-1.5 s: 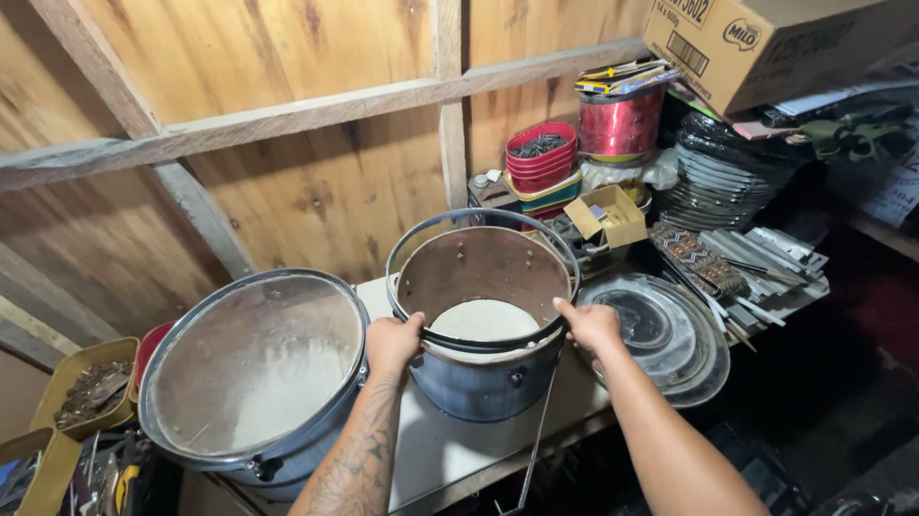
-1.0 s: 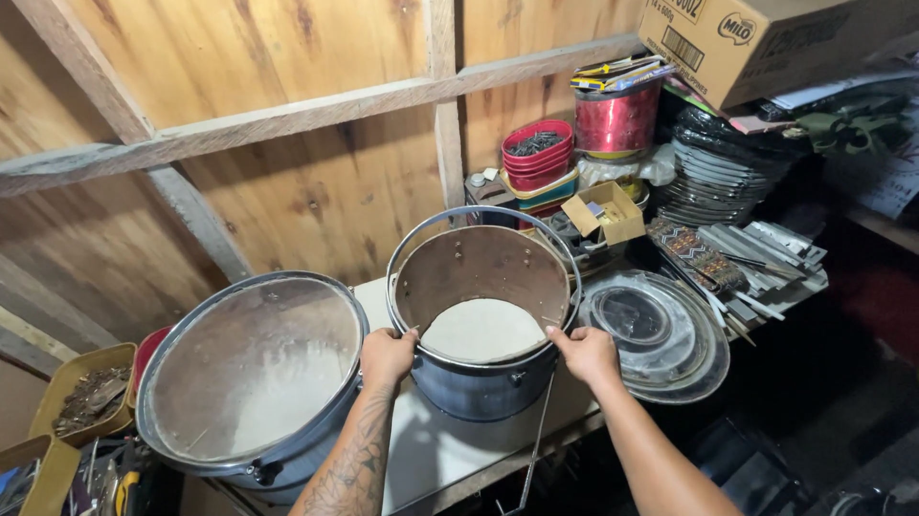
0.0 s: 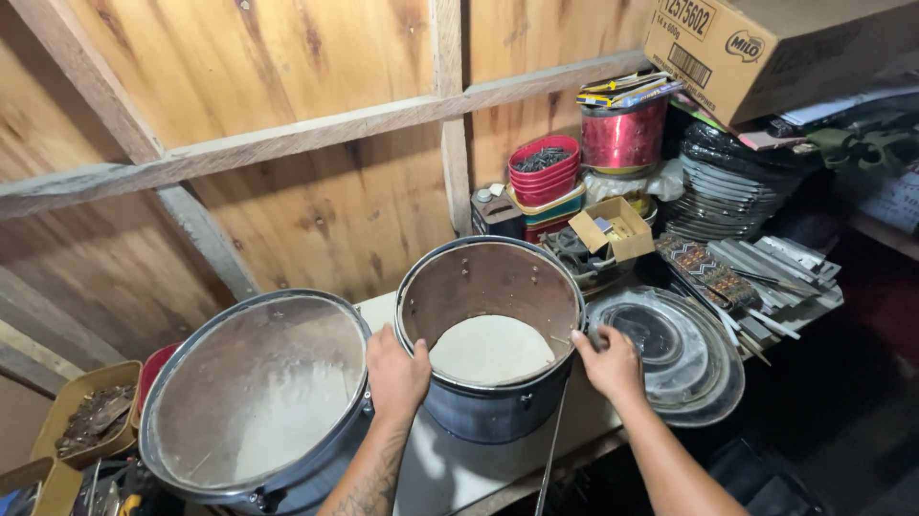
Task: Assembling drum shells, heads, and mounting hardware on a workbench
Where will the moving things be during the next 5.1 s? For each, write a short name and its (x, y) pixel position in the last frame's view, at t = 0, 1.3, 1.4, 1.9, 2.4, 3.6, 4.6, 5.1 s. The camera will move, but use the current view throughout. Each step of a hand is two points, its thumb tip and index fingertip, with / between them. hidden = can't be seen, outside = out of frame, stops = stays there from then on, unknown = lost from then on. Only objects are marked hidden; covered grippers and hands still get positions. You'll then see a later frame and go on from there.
metal drum hoop: (490, 314) (489, 316) (489, 315) (485, 318) (467, 316) stops
left hand: (420, 344)/(391, 325) (438, 329)/(404, 298) (433, 323)/(403, 299) (419, 349)/(401, 318) outside outside outside unknown
right hand: (573, 333)/(597, 332) (546, 314)/(571, 288) (549, 312)/(571, 288) (603, 358)/(612, 342) (585, 449)/(585, 435) (507, 419)/(538, 377) outside unknown

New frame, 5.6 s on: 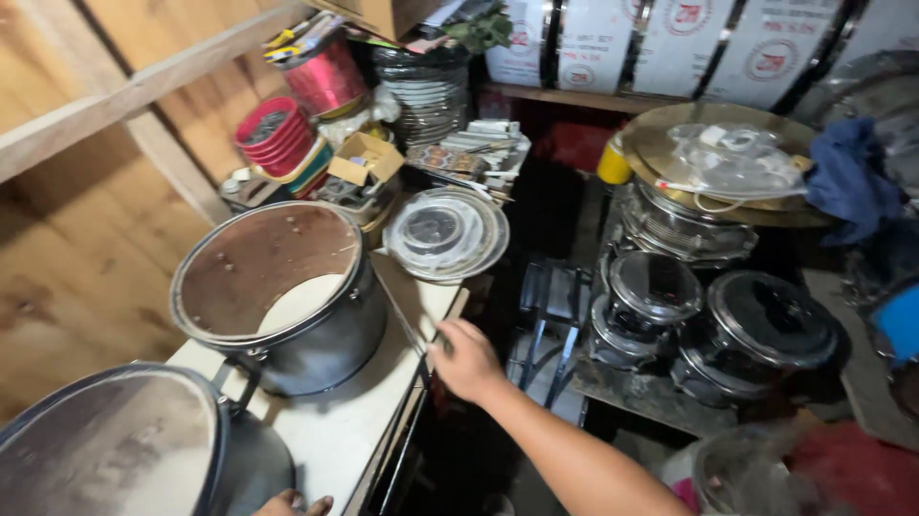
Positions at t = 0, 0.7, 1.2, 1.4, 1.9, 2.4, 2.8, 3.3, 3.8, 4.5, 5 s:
left hand: (333, 490)/(304, 510) (323, 484)/(296, 500) (324, 482)/(295, 493) (320, 481)/(291, 500) (307, 483)/(280, 505) (309, 485)/(283, 506) (308, 483)/(279, 496) (305, 483)/(278, 501) (301, 484)/(277, 504) (316, 483)/(288, 496) (321, 485)/(290, 494)
right hand: (430, 346)/(435, 323) (358, 390)/(383, 377) (374, 382)/(386, 377) (374, 383)/(385, 376) (366, 385)/(384, 376) (367, 385)/(384, 378) (367, 385)/(384, 376) (365, 386)/(384, 375) stops

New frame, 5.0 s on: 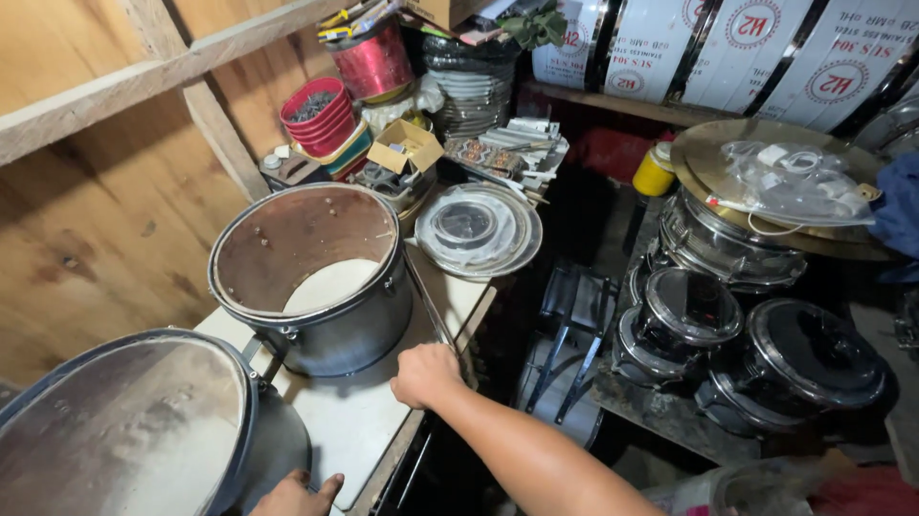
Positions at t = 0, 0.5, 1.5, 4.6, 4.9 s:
left hand: (341, 476)/(309, 481) (339, 473)/(308, 485) (305, 465)/(288, 472) (446, 501)/(407, 491) (416, 467)/(418, 461)
right hand: (392, 379)/(413, 373) (396, 378)/(413, 372) (416, 410)/(419, 406) unknown

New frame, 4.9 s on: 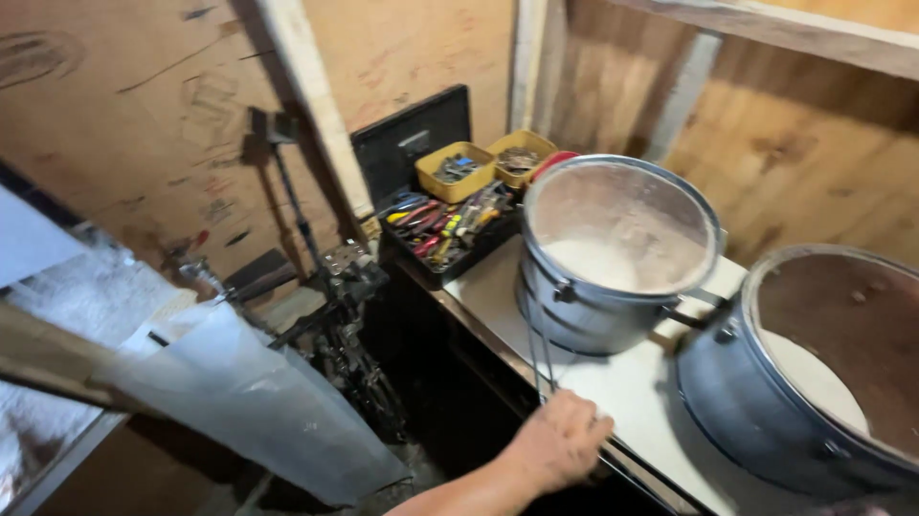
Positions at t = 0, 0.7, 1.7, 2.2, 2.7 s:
metal drum hoop: (847, 357) outside outside (524, 393) outside
twin gray drums with black carrier frame: (696, 312) (712, 349) (686, 388) (443, 515) outside
left hand: (590, 431)/(595, 433) (666, 466)/(637, 476) (688, 325)/(654, 309) (261, 515)/(242, 486) outside

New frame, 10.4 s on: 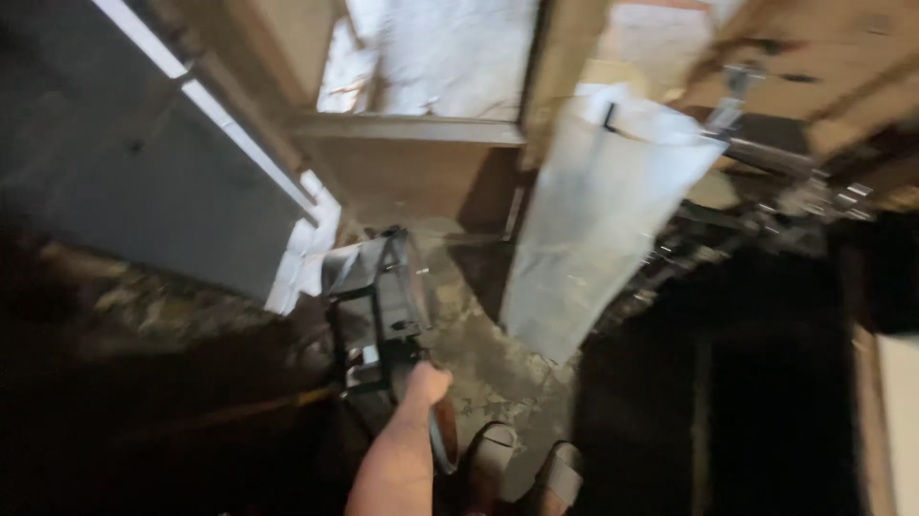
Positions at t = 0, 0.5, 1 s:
twin gray drums with black carrier frame: (385, 348) (408, 370) hidden
left hand: (451, 373)/(438, 377) (546, 503)/(544, 505) outside

